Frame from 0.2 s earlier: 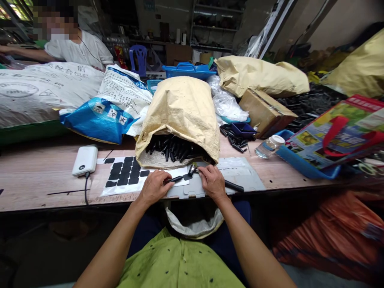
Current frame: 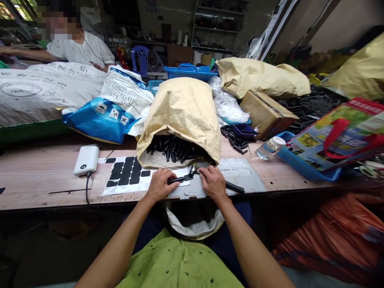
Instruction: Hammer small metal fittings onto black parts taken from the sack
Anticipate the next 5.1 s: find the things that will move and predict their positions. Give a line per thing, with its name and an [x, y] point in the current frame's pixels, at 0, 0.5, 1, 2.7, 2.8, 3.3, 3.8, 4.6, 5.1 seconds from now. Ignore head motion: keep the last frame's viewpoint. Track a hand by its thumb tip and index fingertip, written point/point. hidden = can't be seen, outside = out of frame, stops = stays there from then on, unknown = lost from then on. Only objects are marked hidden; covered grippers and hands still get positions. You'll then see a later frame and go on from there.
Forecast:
small hammer with black handle: [215, 180] [207, 185] [199, 191] [215, 180] [214, 180] [215, 180] [215, 179] [214, 179] [202, 188]
slim black plastic part: hidden hidden hidden hidden hidden hidden [164, 154] [176, 177] [175, 177]
left hand: [177, 182]/[175, 179] [175, 182]/[174, 179] [175, 182]/[174, 180] [178, 212]/[177, 214] [179, 212]/[177, 214] [176, 168]/[176, 170] [166, 159]/[164, 161] [178, 179]/[177, 175] [179, 180]/[177, 176]
right hand: [202, 174]/[199, 169] [196, 174]/[191, 168] [185, 181]/[179, 175] [200, 175]/[198, 171] [200, 175]/[198, 171] [200, 174]/[198, 171] [201, 175]/[198, 171] [201, 175]/[198, 170] [188, 178]/[182, 171]

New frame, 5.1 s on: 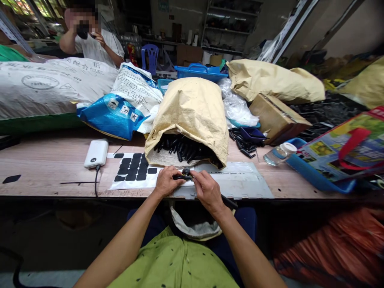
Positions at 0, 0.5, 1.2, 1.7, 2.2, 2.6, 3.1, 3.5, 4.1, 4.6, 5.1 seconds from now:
small hammer with black handle: [209, 190] [212, 191] [221, 182] [221, 182] [221, 182] [221, 182] [221, 181] [221, 182] [221, 182] [210, 191] [213, 191]
slim black plastic part: [181, 177] [181, 177] [180, 178] [199, 215] hidden hidden hidden hidden hidden hidden hidden
left hand: [185, 180]/[183, 176] [184, 180]/[183, 176] [180, 180]/[180, 175] [197, 218]/[198, 213] unknown
right hand: [195, 179]/[190, 171] [199, 180]/[193, 172] [207, 175]/[204, 170] [207, 175]/[205, 171] [207, 175]/[205, 171] [207, 175]/[205, 171] [207, 176]/[205, 171] [207, 175]/[205, 171] [208, 175]/[205, 171] [195, 180]/[189, 173] [198, 180]/[193, 174]

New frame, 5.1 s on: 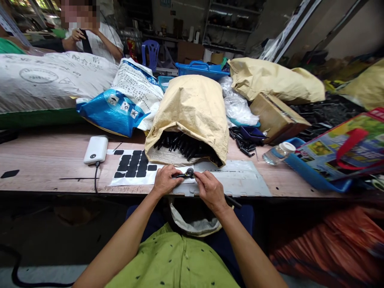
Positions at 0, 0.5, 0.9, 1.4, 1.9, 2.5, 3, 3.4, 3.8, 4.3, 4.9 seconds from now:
small hammer with black handle: [213, 189] [224, 182] [224, 181] [223, 180] [223, 181] [223, 180] [223, 181] [211, 188] [205, 188] [215, 187] [224, 182]
slim black plastic part: hidden hidden hidden hidden hidden [177, 152] [182, 174] [180, 174] [177, 174] [181, 174] [181, 174]
left hand: [182, 178]/[182, 174] [180, 178]/[179, 174] [181, 181]/[181, 177] [185, 209]/[183, 209] [195, 202]/[195, 203] [180, 155]/[176, 152] [181, 177]/[182, 172] stops
right hand: [199, 177]/[194, 171] [209, 173]/[206, 169] [209, 174]/[206, 169] [209, 174]/[207, 170] [209, 174]/[207, 170] [209, 175]/[207, 170] [210, 174]/[207, 170] [198, 175]/[194, 168] [192, 177]/[186, 171] [202, 174]/[197, 168] [209, 174]/[206, 169]

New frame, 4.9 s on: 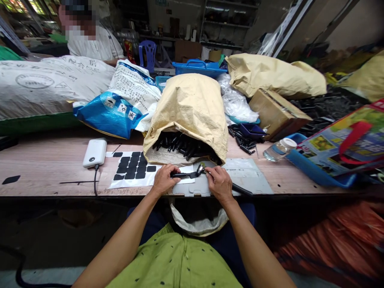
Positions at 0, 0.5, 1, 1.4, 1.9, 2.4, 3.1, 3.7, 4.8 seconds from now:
small hammer with black handle: [224, 181] [223, 179] [223, 180] [223, 180] [223, 180] [223, 181] [208, 188] [212, 191] [221, 180]
slim black plastic part: [180, 174] [194, 197] hidden hidden hidden hidden hidden hidden hidden
slim black plastic part: hidden hidden hidden hidden hidden [179, 175] [179, 176] [179, 176] [194, 193]
left hand: [178, 178]/[179, 173] [192, 201]/[194, 196] [185, 209]/[188, 205] [198, 205]/[197, 205] [189, 151]/[184, 149] [179, 177]/[180, 173] [180, 179]/[181, 174] [180, 179]/[181, 174] [194, 196]/[196, 192]
right hand: [209, 173]/[206, 169] [209, 174]/[206, 169] [209, 174]/[206, 170] [209, 174]/[206, 170] [209, 174]/[206, 169] [209, 174]/[206, 170] [192, 177]/[187, 169] [198, 178]/[192, 172] [206, 173]/[203, 168]

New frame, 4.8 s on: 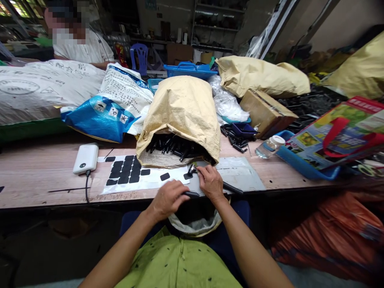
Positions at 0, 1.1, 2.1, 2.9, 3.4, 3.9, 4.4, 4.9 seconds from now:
small hammer with black handle: [215, 179] [215, 180] [213, 182] [202, 188] [211, 185] [214, 181] stops
slim black plastic part: hidden hidden [174, 176] [173, 175] [173, 176] [172, 176] [196, 214] hidden
left hand: [189, 196]/[190, 193] [186, 157]/[183, 154] [175, 179]/[174, 174] [175, 178]/[176, 173] [173, 178]/[173, 174] [171, 178]/[172, 174] [193, 213]/[194, 210] [177, 212]/[178, 212]
right hand: [200, 173]/[197, 168] [200, 173]/[198, 169] [199, 171]/[196, 165] [187, 176]/[183, 170] [197, 172]/[192, 167] [199, 174]/[196, 169] stops

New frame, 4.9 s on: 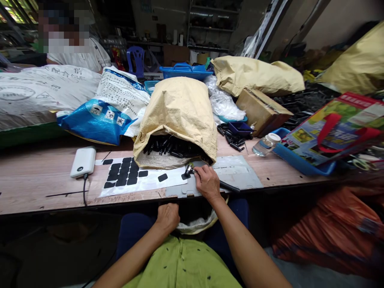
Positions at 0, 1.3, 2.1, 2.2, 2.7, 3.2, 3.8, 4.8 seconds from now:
small hammer with black handle: [211, 179] [212, 179] [203, 186] [198, 189] [199, 187] [209, 184] [211, 182] [212, 181]
left hand: [176, 213]/[177, 212] [173, 176]/[172, 173] [173, 181]/[172, 176] [173, 180]/[173, 176] [172, 180]/[173, 176] [171, 180]/[171, 176] [171, 180]/[170, 176] [177, 212]/[179, 206]
right hand: [197, 174]/[195, 170] [197, 174]/[195, 170] [189, 173]/[185, 168] [183, 176]/[179, 171] [183, 176]/[179, 170] [195, 173]/[190, 169] [196, 174]/[194, 169] [197, 175]/[195, 170]

